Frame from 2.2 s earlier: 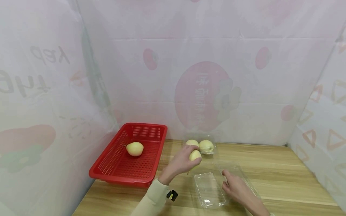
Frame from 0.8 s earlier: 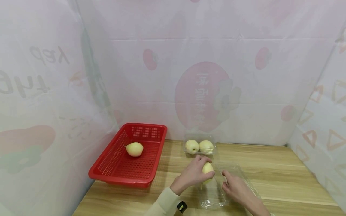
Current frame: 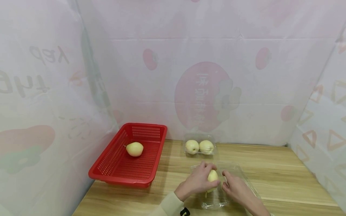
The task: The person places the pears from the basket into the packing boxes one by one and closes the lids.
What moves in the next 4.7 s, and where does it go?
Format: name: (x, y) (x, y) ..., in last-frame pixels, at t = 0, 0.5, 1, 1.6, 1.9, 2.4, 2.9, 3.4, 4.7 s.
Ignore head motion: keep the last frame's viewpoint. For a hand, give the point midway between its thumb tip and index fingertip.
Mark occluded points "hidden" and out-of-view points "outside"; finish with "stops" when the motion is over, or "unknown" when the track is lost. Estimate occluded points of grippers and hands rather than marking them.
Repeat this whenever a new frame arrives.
yellow pear: (212, 179) (213, 184) (214, 187) (214, 189) (215, 190) (215, 192) (214, 193) (212, 190) (209, 187)
left hand: (213, 176) (215, 180) (215, 183) (215, 186) (215, 188) (216, 192) (215, 187) (210, 183) (190, 164)

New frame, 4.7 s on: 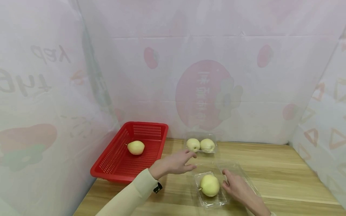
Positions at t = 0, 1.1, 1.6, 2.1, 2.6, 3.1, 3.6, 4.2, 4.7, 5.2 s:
left hand: (191, 162) (168, 146) (161, 142) (153, 137) (145, 136) (141, 139) (140, 141) (137, 141) (138, 141) (139, 145)

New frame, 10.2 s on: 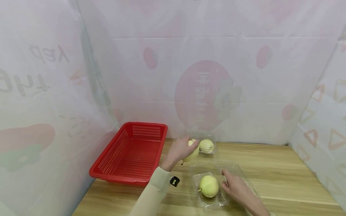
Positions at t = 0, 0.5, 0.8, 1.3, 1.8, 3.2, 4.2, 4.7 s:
yellow pear: (191, 151) (196, 156) (199, 159) (203, 162) (206, 168) (206, 172) stops
left hand: (191, 142) (196, 147) (198, 149) (202, 152) (206, 158) (205, 164) (205, 168) (200, 164)

